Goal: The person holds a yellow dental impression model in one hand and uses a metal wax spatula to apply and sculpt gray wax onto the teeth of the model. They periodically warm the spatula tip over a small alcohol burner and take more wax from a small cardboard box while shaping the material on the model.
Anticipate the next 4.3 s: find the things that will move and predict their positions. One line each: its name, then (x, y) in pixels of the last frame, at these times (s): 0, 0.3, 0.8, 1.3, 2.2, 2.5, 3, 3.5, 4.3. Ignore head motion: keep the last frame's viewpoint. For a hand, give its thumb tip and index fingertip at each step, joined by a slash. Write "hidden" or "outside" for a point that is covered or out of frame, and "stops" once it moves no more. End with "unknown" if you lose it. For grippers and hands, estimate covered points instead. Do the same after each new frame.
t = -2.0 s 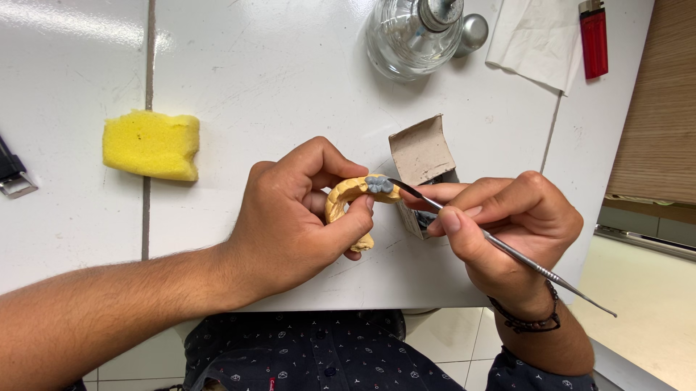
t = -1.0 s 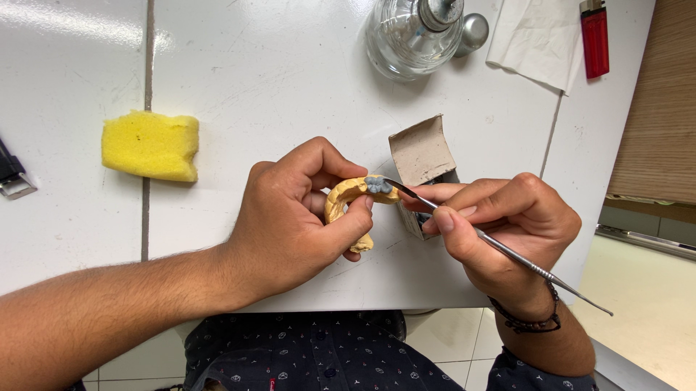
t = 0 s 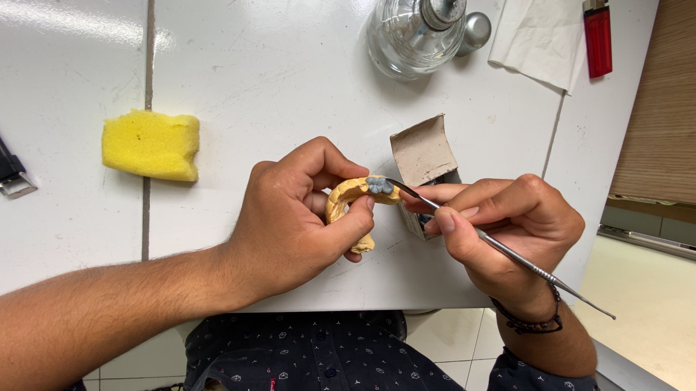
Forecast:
yellow dental model with gray wax: (351, 197) (355, 193) (361, 194) (372, 173) (345, 146) (347, 155) (341, 158) (331, 156) (325, 163)
metal wax spatula: (501, 245) (505, 243) (509, 243) (526, 167) (489, 102) (481, 112) (479, 118) (567, 171) (537, 190)
left hand: (366, 203)/(358, 188) (371, 199)/(363, 184) (377, 200)/(368, 186) (385, 178)/(381, 159) (351, 156)/(368, 118) (355, 168)/(371, 128) (349, 168)/(362, 131) (344, 169)/(357, 130) (339, 174)/(351, 135)
right hand: (445, 205)/(470, 222) (450, 200)/(475, 218) (455, 205)/(476, 220) (495, 134)/(510, 137) (472, 87)/(485, 80) (460, 92)/(474, 87) (462, 97)/(474, 93) (490, 170)/(520, 170) (464, 203)/(499, 203)

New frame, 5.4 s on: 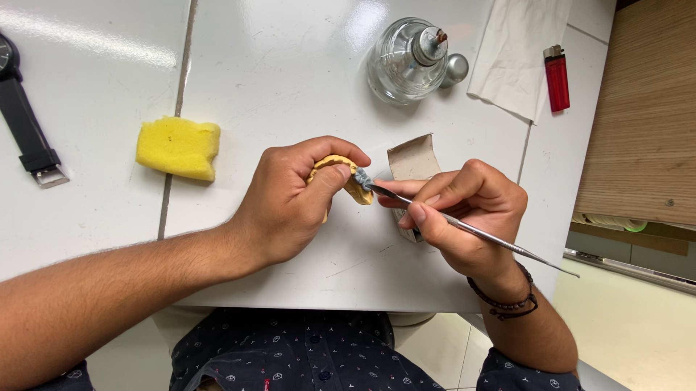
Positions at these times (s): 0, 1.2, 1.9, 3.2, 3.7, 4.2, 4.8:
right hand: (421, 197)/(443, 211) (413, 201)/(436, 216) (414, 200)/(436, 213) (412, 204)/(435, 218) stops

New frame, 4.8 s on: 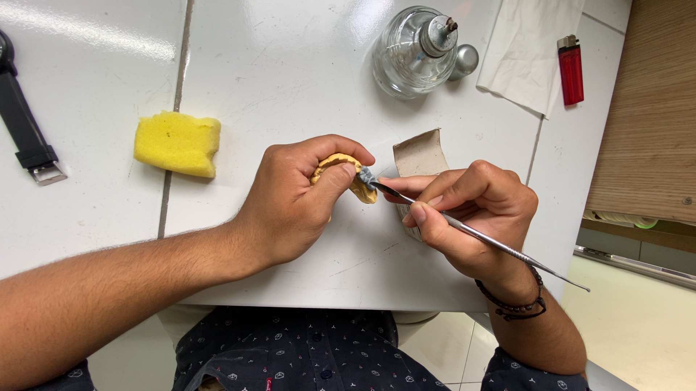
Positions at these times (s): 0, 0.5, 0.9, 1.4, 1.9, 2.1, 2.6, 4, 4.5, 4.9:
metal wax spatula: (480, 235) (480, 235) (479, 236) (481, 235) (480, 239) (498, 240) (512, 197) (488, 127) (489, 115) (491, 114)
left hand: (350, 167)/(368, 166) (350, 167)/(370, 167) (350, 167)/(368, 166) (351, 167)/(370, 166) (350, 167)/(369, 168) (350, 167)/(369, 169) (348, 168)/(374, 165) (351, 168)/(377, 150) (353, 169)/(378, 154) (355, 172)/(382, 155)
right hand: (421, 200)/(441, 214) (421, 197)/(442, 210) (420, 200)/(440, 212) (422, 197)/(441, 209) (419, 202)/(439, 217) (436, 203)/(454, 216) (473, 158)/(491, 167) (481, 125)/(481, 102) (486, 110)/(485, 86) (489, 109)/(486, 84)

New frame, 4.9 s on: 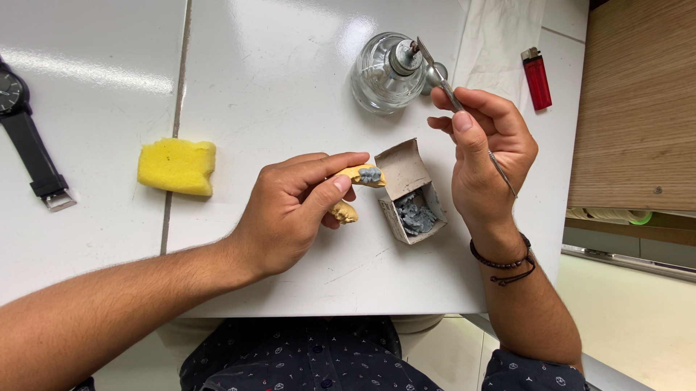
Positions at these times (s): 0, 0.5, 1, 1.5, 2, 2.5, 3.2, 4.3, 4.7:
yellow dental model with gray wax: (349, 185) (347, 184) (341, 241) (339, 255) (340, 256) (341, 256) (341, 256) (329, 157) (325, 151)
metal wax spatula: (467, 117) (472, 118) (459, 245) (464, 278) (466, 280) (466, 278) (464, 279) (505, 122) (481, 111)
left hand: (344, 179)/(369, 162) (342, 184)/(367, 165) (332, 212)/(344, 232) (350, 223)/(370, 238) (362, 225)/(351, 254) (362, 224)/(350, 253) (368, 226)/(350, 255) (317, 147)/(347, 135) (308, 141)/(339, 129)
right hand: (464, 113)/(460, 91) (473, 120)/(465, 94) (421, 244)/(424, 243) (407, 270)/(438, 264) (406, 269)/(441, 265) (404, 268)/(439, 265) (403, 266)/(434, 265) (492, 104)/(488, 91) (473, 101)/(469, 79)

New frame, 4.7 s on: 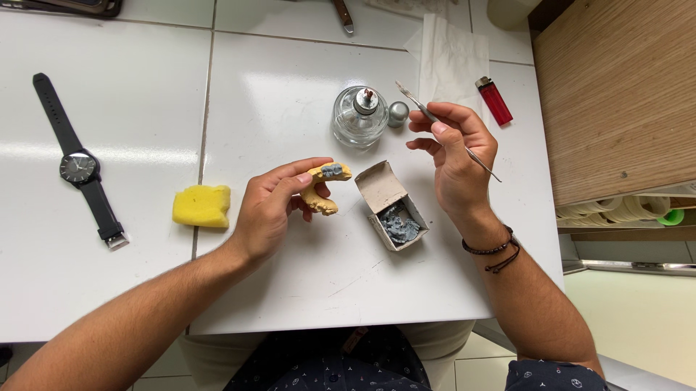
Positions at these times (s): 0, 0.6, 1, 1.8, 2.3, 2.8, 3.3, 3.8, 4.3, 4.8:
yellow dental model with gray wax: (320, 184) (321, 187) (329, 174) (317, 173) (317, 174) (316, 170) (326, 196) (315, 203) stops
metal wax spatula: (448, 131) (423, 142) (424, 139) (422, 142) (423, 142) (423, 141) (521, 128) (473, 183) (466, 185) (464, 185)
left hand: (304, 176)/(330, 165) (305, 184)/(332, 170) (336, 203)/(320, 143) (334, 200)/(305, 147) (335, 201)/(305, 146) (329, 199)/(305, 144) (311, 206)/(335, 161) (296, 193)/(338, 174) (294, 195)/(337, 179) (294, 195)/(337, 181)
right hand: (439, 125)/(432, 108) (425, 139)/(408, 122) (426, 138)/(411, 120) (422, 140)/(409, 122) (422, 141)/(409, 123) (423, 139)/(411, 121) (512, 112)/(519, 114) (445, 196)/(456, 191) (423, 202)/(452, 198) (423, 206)/(447, 201)

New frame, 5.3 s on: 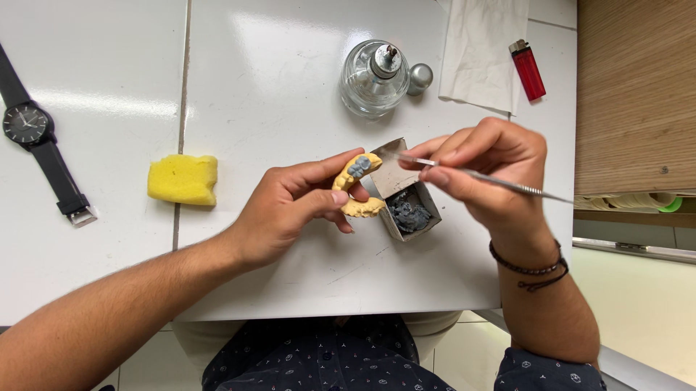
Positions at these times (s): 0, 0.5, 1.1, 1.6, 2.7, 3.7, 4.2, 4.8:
metal wax spatula: (478, 176) (485, 211) (483, 213) (482, 213) (487, 216) (483, 215) (487, 217) (511, 167)
right hand: (440, 167)/(455, 164) (423, 183)/(441, 191) (418, 186)/(439, 192) (418, 186)/(438, 192) (421, 187)/(442, 201) (419, 186)/(440, 195) (421, 187)/(442, 198) (467, 139)/(482, 152)

